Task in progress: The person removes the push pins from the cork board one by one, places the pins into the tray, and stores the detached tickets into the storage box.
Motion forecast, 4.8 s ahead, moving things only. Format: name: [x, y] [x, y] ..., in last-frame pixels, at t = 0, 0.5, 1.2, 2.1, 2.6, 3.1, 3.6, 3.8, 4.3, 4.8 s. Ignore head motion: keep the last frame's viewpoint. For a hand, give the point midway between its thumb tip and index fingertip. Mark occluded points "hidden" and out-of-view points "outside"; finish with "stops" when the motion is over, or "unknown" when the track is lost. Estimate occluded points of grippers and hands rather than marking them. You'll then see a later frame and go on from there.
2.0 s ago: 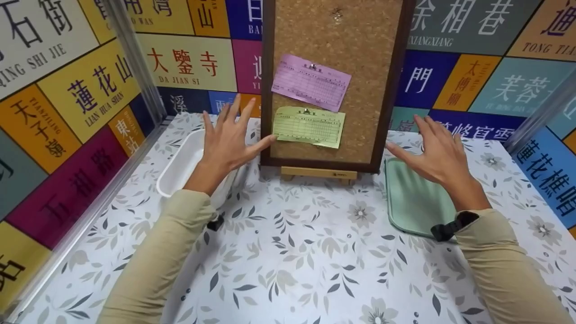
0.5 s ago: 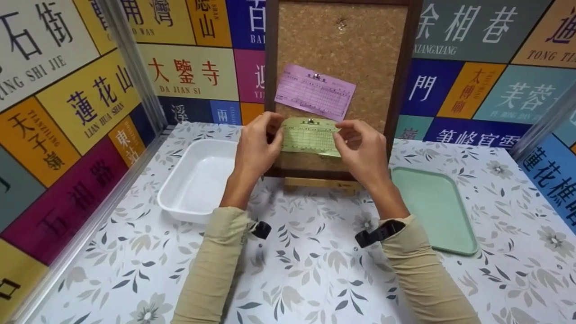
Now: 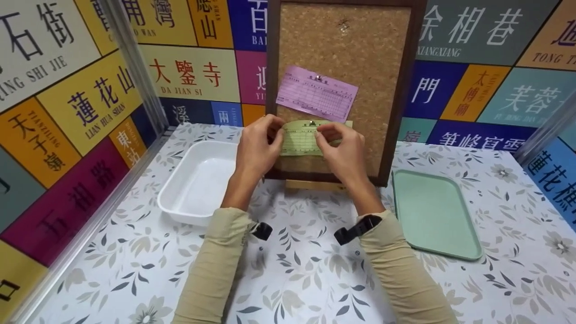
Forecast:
yellow-green paper ticket: [311, 138] [309, 137] [309, 138] [308, 138] [307, 137] [306, 138] [311, 138] [312, 139] [311, 142] [290, 157]
small metal push pin: [312, 123] [312, 122] [312, 123] [309, 124] [310, 124] [310, 132] [320, 144] [326, 149] [347, 157] [379, 164]
left hand: [289, 124] [289, 124] [289, 123] [289, 125] [292, 127] [292, 131] [291, 131] [289, 130] [286, 128] [272, 125]
right hand: [322, 128] [319, 120] [319, 120] [316, 121] [317, 123] [317, 131] [329, 140] [335, 145] [356, 154] [385, 163]

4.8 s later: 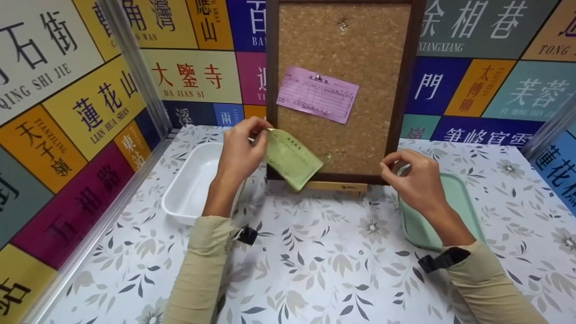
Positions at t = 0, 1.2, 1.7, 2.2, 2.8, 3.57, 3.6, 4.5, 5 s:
yellow-green paper ticket: [292, 158] [216, 176] [213, 183] [219, 190] [210, 190] stops
small metal push pin: [382, 163] [424, 172] [423, 188] [421, 199] [420, 199] [420, 199] [420, 199] hidden hidden
left hand: [274, 126] [226, 134] [226, 148] [231, 160] [232, 157] [251, 135] [253, 134] [281, 113] [288, 95]
right hand: [388, 161] [430, 168] [428, 182] [426, 195] [428, 194] [418, 154] [416, 152] [368, 115] [345, 100]

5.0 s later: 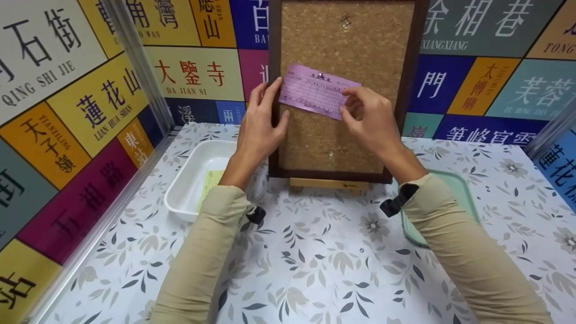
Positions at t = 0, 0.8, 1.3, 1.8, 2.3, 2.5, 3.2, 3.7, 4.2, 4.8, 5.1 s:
pink paper ticket: [320, 93] [318, 91] [316, 92] [314, 92] [314, 92] [314, 92] [314, 91] [309, 88] [297, 89] [280, 97] [278, 101]
small metal push pin: [321, 76] [321, 76] [321, 76] [320, 77] [320, 77] [319, 78] [322, 84] [334, 92] [348, 102] [376, 107] [388, 120]
left hand: [290, 93] [292, 92] [292, 97] [293, 101] [292, 101] [292, 100] [289, 96] [278, 93] [268, 98] [254, 107] [254, 111]
right hand: [347, 98] [331, 81] [329, 75] [327, 73] [326, 75] [327, 76] [330, 82] [340, 90] [355, 99] [382, 105] [393, 118]

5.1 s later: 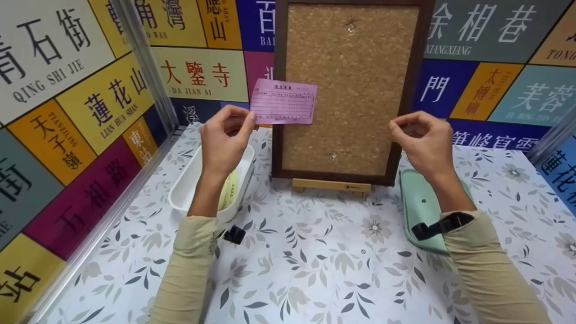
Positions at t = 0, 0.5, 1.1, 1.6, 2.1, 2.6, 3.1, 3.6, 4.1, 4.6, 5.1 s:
pink paper ticket: [284, 102] [275, 108] [269, 123] [254, 144] [240, 152] [223, 166] [216, 176] [213, 178] [215, 179] [219, 184] [219, 184]
small metal push pin: [392, 122] [416, 139] [420, 159] [423, 164] [426, 170] [424, 179] [420, 190] [421, 194] [423, 197] stops
left hand: [259, 111] [249, 110] [245, 113] [241, 114] [230, 114] [222, 127] [219, 140] [216, 141] [216, 144] [223, 150] [226, 154]
right hand: [397, 121] [422, 138] [428, 154] [431, 159] [431, 165] [431, 174] [425, 185] [429, 187] [430, 190] [429, 194] [433, 196]

